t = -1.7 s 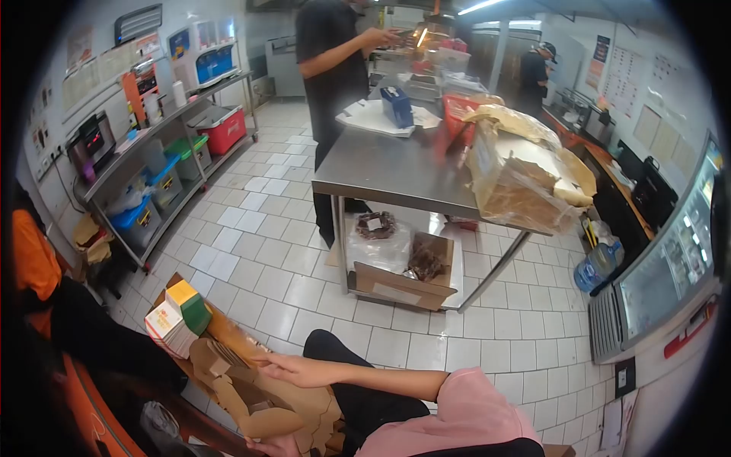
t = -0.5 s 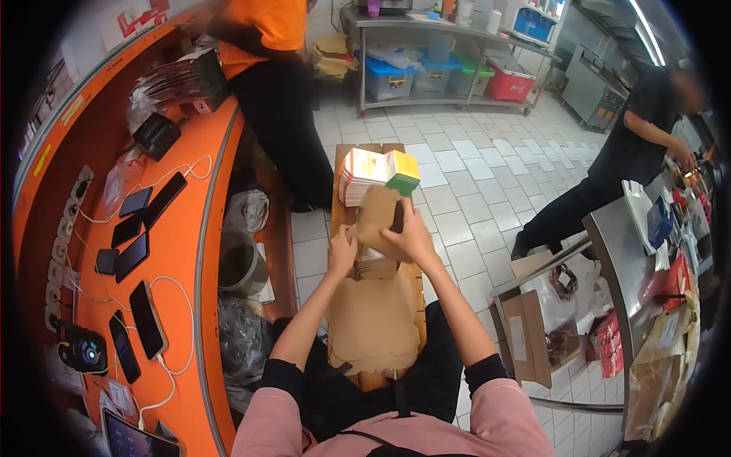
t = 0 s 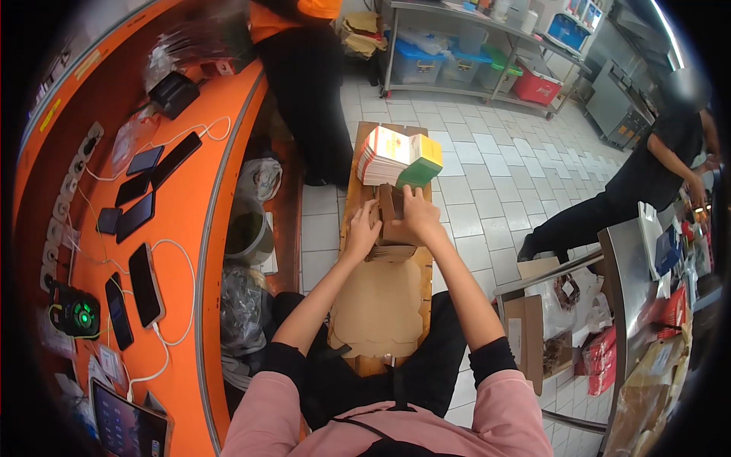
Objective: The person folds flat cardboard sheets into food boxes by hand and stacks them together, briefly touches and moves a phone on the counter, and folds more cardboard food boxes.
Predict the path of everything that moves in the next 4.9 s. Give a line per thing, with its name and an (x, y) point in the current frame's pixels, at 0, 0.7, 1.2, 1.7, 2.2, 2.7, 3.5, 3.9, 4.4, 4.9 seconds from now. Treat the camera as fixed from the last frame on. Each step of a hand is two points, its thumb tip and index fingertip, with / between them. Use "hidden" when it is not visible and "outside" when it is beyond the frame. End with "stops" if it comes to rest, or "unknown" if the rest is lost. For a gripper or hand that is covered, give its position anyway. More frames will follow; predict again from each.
brown cardboard food box: (392, 213) (388, 215) (395, 214) (398, 212) (400, 218) (398, 214) (402, 214) (400, 211) (407, 213) (395, 214)
left hand: (376, 220)/(375, 201) (370, 220)/(371, 205) (379, 223)/(378, 207) (373, 219)/(377, 205) (398, 208)/(382, 225) (377, 199)/(381, 203) (409, 220)/(410, 194) (402, 233)/(411, 224) (418, 221)/(413, 209) (374, 200)/(375, 195)
right hand: (393, 225)/(407, 189) (403, 185)/(420, 176) (421, 230)/(422, 221) (408, 224)/(413, 218) (394, 217)/(411, 218) (413, 221)/(416, 221) (409, 234)/(409, 232) (423, 244)/(420, 230) (418, 199)/(429, 205) (416, 217)/(418, 214)

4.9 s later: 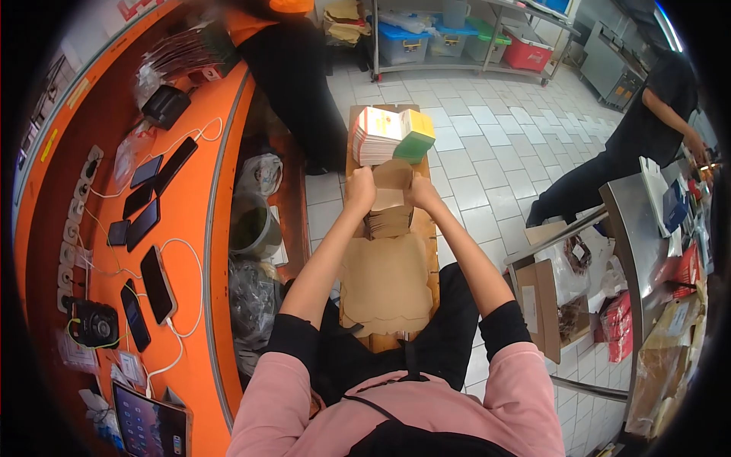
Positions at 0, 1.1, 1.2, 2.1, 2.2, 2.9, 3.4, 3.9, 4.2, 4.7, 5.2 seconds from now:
brown cardboard sheet / food box: (386, 283) (386, 283) (386, 283) (386, 283) (386, 283) (383, 283) (384, 283) (421, 287) (422, 301) (412, 339) (402, 340)
left hand: (367, 177)/(368, 172) (379, 229)/(365, 182) (379, 229)/(364, 183) (380, 231)/(364, 184) (377, 235)/(354, 193) (358, 294)/(339, 277) (355, 291)/(334, 270) (398, 301)/(394, 291) (396, 310)/(398, 301) (391, 316)/(391, 309) (391, 320)/(393, 306)
right hand: (412, 189)/(413, 185) (389, 211)/(380, 209) (386, 212)/(386, 211) (375, 213)/(377, 207) (376, 205)/(379, 200) (418, 292)/(428, 276) (423, 286)/(428, 281) (469, 262)/(471, 249) (402, 314)/(398, 290) (409, 321)/(409, 309) (413, 321)/(408, 311)

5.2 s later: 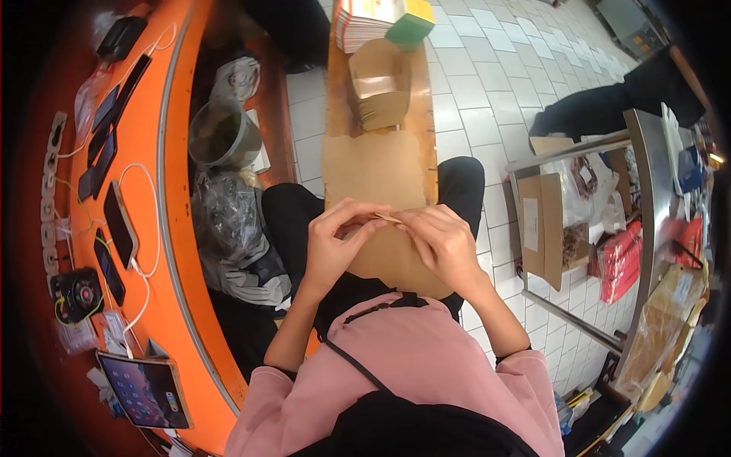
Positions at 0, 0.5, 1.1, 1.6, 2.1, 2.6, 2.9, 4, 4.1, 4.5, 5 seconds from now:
brown cardboard sheet / food box: (397, 251) (418, 230) (398, 226) (388, 227) (390, 235) (410, 195) (411, 208) (400, 222) (409, 215) (379, 213) (391, 189)
left hand: (383, 225)/(386, 207) (401, 224)/(389, 195) (395, 208)/(402, 190) (391, 206)/(392, 190) (388, 226)/(398, 208) (401, 251)/(396, 210) (401, 265)/(409, 225) (378, 228)/(388, 219) (345, 212)/(377, 210) (347, 192)/(375, 195) (370, 214)/(392, 216)
right hand: (412, 228)/(405, 214) (464, 204)/(464, 191) (453, 207)/(436, 189) (440, 205)/(425, 196) (432, 213)/(417, 179) (456, 164)/(455, 137) (412, 246)/(400, 189) (425, 219)/(416, 206) (441, 207)/(431, 195) (396, 250)/(410, 234) (429, 209)/(440, 205)

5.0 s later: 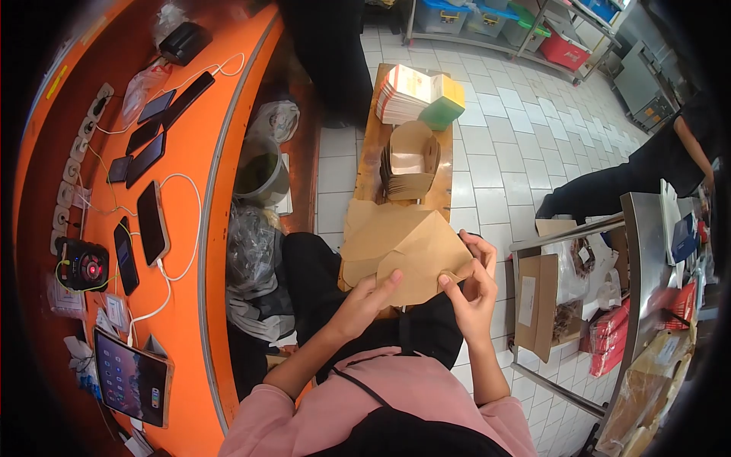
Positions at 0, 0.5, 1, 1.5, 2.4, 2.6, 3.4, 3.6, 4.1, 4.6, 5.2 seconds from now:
brown cardboard sheet / food box: (413, 257) (391, 273) (385, 278) (389, 296) (386, 288) (384, 287) (384, 243) (386, 252) (401, 272) (392, 303) (391, 291)
left hand: (395, 274)/(410, 279) (395, 280)/(398, 271) (390, 284)/(392, 271) (387, 289)/(393, 276) (375, 284)/(389, 277) (374, 276)/(389, 268) (366, 259)/(370, 241) (360, 263)/(365, 239) (374, 289)/(379, 260) (370, 287)/(378, 274) (386, 272)/(393, 260)
right hand: (442, 276)/(451, 275) (423, 289)/(435, 289) (417, 302)/(436, 296) (416, 301)/(425, 270) (408, 300)/(405, 256) (414, 296)/(398, 247) (417, 235)/(443, 181) (413, 250)/(443, 184) (396, 290)/(387, 255) (415, 270)/(413, 257) (427, 273)/(415, 257)

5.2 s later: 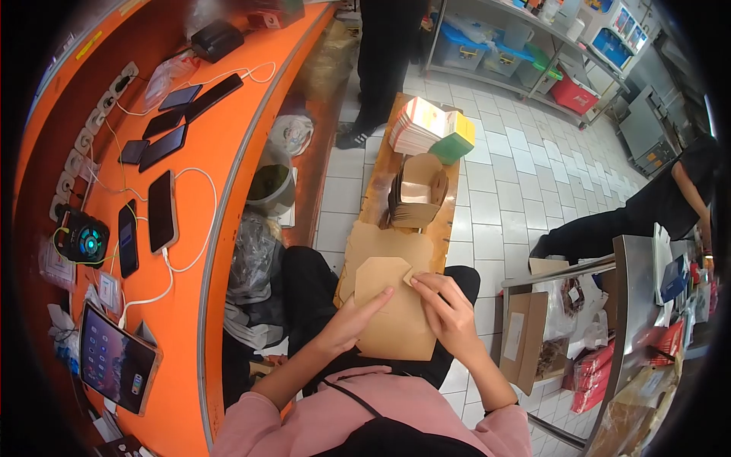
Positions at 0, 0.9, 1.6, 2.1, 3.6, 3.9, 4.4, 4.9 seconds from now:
brown cardboard sheet / food box: (394, 308) (386, 312) (388, 322) (386, 316) (392, 290) (394, 303) (384, 312) (379, 291)
left hand: (391, 290)/(397, 281) (384, 294)/(389, 290) (388, 309)/(397, 303) (387, 299)/(398, 300) (393, 322)/(391, 311) (356, 286)/(385, 289) (384, 309)/(387, 291) (377, 299)/(375, 291)
right hand: (429, 295)/(420, 279) (426, 295)/(411, 291) (431, 312)/(424, 294) (419, 312)/(411, 291) (402, 314)/(395, 293) (423, 320)/(411, 315) (408, 341)/(411, 330) (401, 314)/(416, 309)

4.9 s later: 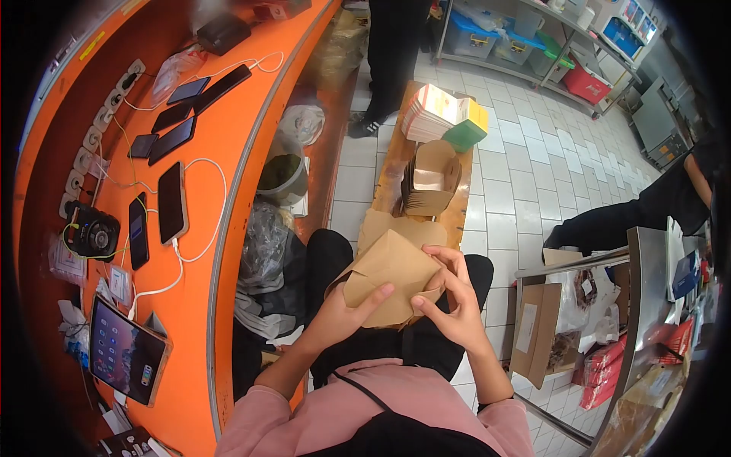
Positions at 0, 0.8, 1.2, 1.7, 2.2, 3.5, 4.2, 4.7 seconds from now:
brown cardboard sheet / food box: (391, 279) (398, 289) (406, 304) (409, 304) (422, 266) (402, 267) (418, 277) (418, 272)
left hand: (389, 287)/(387, 279) (387, 292)/(398, 279) (389, 298)/(408, 291) (389, 286)/(412, 284) (419, 315)/(416, 285) (360, 297)/(377, 275) (366, 302)/(382, 269) (379, 308)/(396, 269)
right hand: (413, 302)/(428, 297) (411, 314)/(436, 281) (414, 333)/(425, 257) (424, 315)/(430, 260) (460, 263)/(454, 239) (433, 299)/(444, 252) (419, 339)/(443, 273) (452, 331)/(465, 237)

